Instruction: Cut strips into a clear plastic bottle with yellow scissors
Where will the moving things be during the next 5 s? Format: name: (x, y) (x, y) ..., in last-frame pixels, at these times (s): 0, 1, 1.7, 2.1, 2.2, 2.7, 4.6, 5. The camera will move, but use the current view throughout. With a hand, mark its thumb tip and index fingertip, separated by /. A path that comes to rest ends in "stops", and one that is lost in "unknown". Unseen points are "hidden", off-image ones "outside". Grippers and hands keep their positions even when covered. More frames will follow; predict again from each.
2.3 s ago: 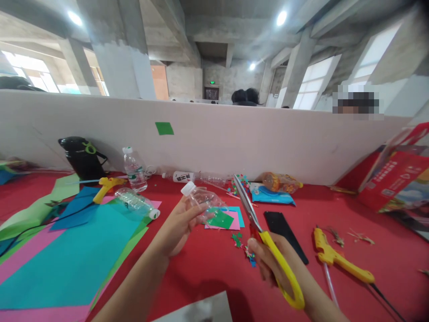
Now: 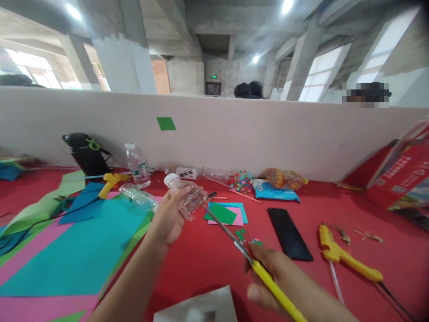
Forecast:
clear plastic bottle top with white cap: (187, 195) (193, 198) (198, 199) (199, 201) (199, 199) (195, 198) (202, 199) (206, 202)
left hand: (194, 184)/(195, 184) (198, 188)/(201, 189) (204, 191)/(206, 192) (205, 191)/(206, 191) (204, 191)/(206, 191) (202, 189)/(204, 190) (210, 198)/(205, 191) (216, 202)/(209, 196)
right hand: (242, 296)/(251, 279) (239, 282)/(248, 291) (237, 274)/(246, 287) (237, 271)/(246, 284) (234, 271)/(252, 287) (228, 271)/(254, 282) (230, 270)/(253, 286) (239, 268)/(256, 285)

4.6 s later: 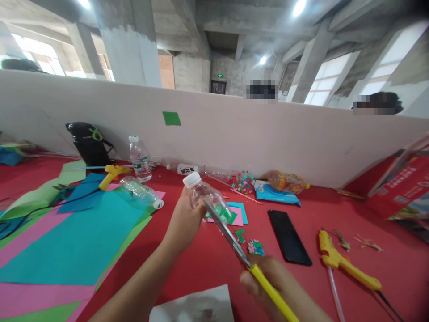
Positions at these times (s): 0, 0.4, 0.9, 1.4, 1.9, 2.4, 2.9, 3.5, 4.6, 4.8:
clear plastic bottle top with white cap: (205, 197) (210, 201) (209, 200) (210, 201) (210, 200) (202, 196) (224, 212) (223, 212) (201, 196) (200, 196)
yellow-handled scissors: (251, 266) (253, 265) (253, 265) (253, 263) (254, 263) (260, 249) (261, 239) (257, 240) (254, 266) (254, 266)
left hand: (214, 197)/(209, 190) (220, 201)/(213, 195) (217, 201)/(214, 195) (219, 200)/(214, 194) (216, 201)/(213, 193) (211, 196)/(207, 188) (228, 215)/(229, 198) (229, 213)/(228, 201) (205, 188)/(209, 186) (206, 188)/(209, 187)
right hand: (232, 271)/(254, 288) (242, 270)/(257, 288) (236, 268)/(256, 288) (234, 268)/(259, 286) (233, 267)/(258, 284) (252, 248)/(256, 272) (246, 237)/(256, 258) (243, 242)/(252, 263) (248, 275)/(260, 292) (249, 274)/(255, 293)

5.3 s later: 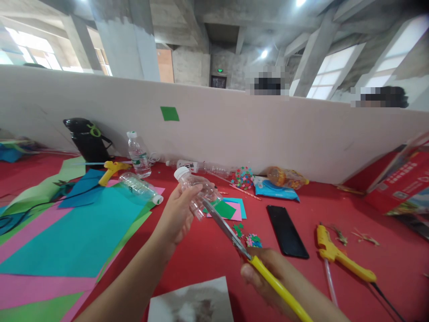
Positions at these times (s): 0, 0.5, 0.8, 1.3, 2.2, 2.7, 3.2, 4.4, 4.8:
clear plastic bottle top with white cap: (198, 191) (195, 188) (197, 188) (196, 188) (204, 193) (208, 195) (207, 194) (210, 196) (203, 192)
yellow-handled scissors: (251, 259) (250, 259) (249, 261) (249, 261) (250, 260) (252, 259) (251, 258) (250, 255) (260, 240)
left hand: (202, 183)/(205, 181) (199, 182)/(200, 179) (203, 185)/(204, 181) (204, 186)/(205, 182) (212, 189)/(211, 187) (217, 194)/(213, 188) (216, 196)/(213, 188) (215, 199)/(215, 190) (211, 195)/(209, 182)
right hand: (237, 264)/(252, 280) (231, 266)/(258, 278) (237, 267)/(255, 285) (239, 266)/(257, 279) (233, 265)/(253, 282) (241, 260)/(258, 279) (235, 262)/(259, 277) (232, 260)/(257, 278) (249, 241)/(257, 266)

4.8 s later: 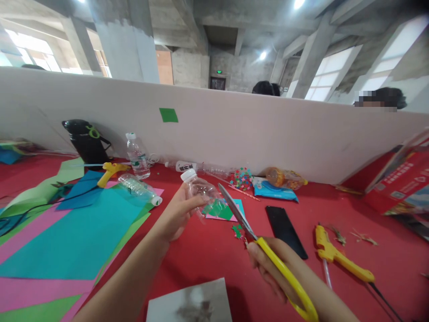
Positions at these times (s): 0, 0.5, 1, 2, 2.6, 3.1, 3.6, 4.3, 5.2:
clear plastic bottle top with white cap: (202, 193) (203, 194) (196, 192) (194, 192) (192, 190) (193, 190) (191, 189) (192, 190) (201, 194)
yellow-handled scissors: (258, 241) (255, 242) (253, 250) (249, 263) stops
left hand: (210, 196)/(208, 183) (206, 198)/(207, 184) (205, 187)/(203, 183) (200, 184)/(203, 182) (199, 184)/(201, 181) (199, 186)/(200, 180) (199, 186)/(200, 181) (201, 188)/(203, 184) (212, 193)/(209, 188)
right hand: (248, 241)/(255, 267) (243, 243)/(252, 267) (238, 264)/(259, 277) (240, 272)/(253, 290) (228, 270)/(255, 280) (232, 271)/(254, 283) (230, 275)/(252, 284) (229, 276)/(251, 284) (237, 271)/(252, 285)

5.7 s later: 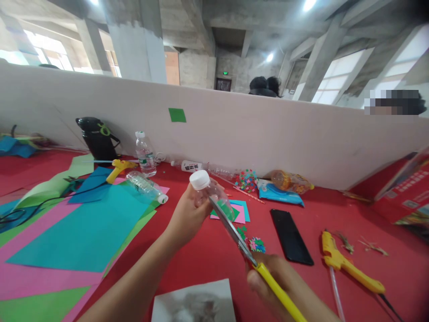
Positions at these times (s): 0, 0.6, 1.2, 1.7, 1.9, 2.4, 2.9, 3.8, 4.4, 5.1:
clear plastic bottle top with white cap: (210, 195) (213, 196) (213, 196) (204, 192) (210, 194) (222, 203) (225, 202) (188, 180) (196, 183) (190, 180)
yellow-handled scissors: (257, 265) (257, 263) (261, 254) (263, 247) (261, 221) (253, 215) (256, 214) (249, 247) (243, 244) (238, 247)
left hand: (224, 195)/(219, 189) (221, 195)/(219, 190) (217, 198)/(216, 187) (214, 195)/(212, 186) (218, 203)/(219, 189) (225, 203)/(229, 193) (235, 194)/(232, 191) (193, 173)/(195, 172) (201, 176)/(202, 175) (195, 174)/(196, 171)

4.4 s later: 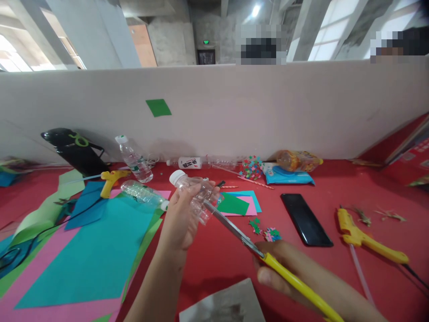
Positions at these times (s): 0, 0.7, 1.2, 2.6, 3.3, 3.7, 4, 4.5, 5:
clear plastic bottle top with white cap: (197, 192) (189, 191) (192, 193) (202, 195) (206, 196) (207, 196) (206, 196) (223, 207) (250, 217)
yellow-handled scissors: (264, 257) (258, 259) (258, 261) (262, 261) (264, 259) (264, 257) (262, 256) (287, 218) (275, 217)
left hand: (201, 183)/(202, 181) (194, 182)/(195, 178) (200, 186)/(204, 183) (214, 190)/(215, 187) (216, 200)/(216, 187) (213, 199)/(214, 188) (215, 198)/(215, 189) (234, 213)/(234, 195) (256, 220)/(253, 199)
right hand: (256, 274)/(266, 285) (241, 270)/(268, 278) (245, 269)/(260, 277) (251, 270)/(269, 280) (253, 268)/(273, 280) (243, 263)/(274, 273) (244, 265)/(275, 275) (261, 223)/(278, 241) (261, 225)/(275, 233)

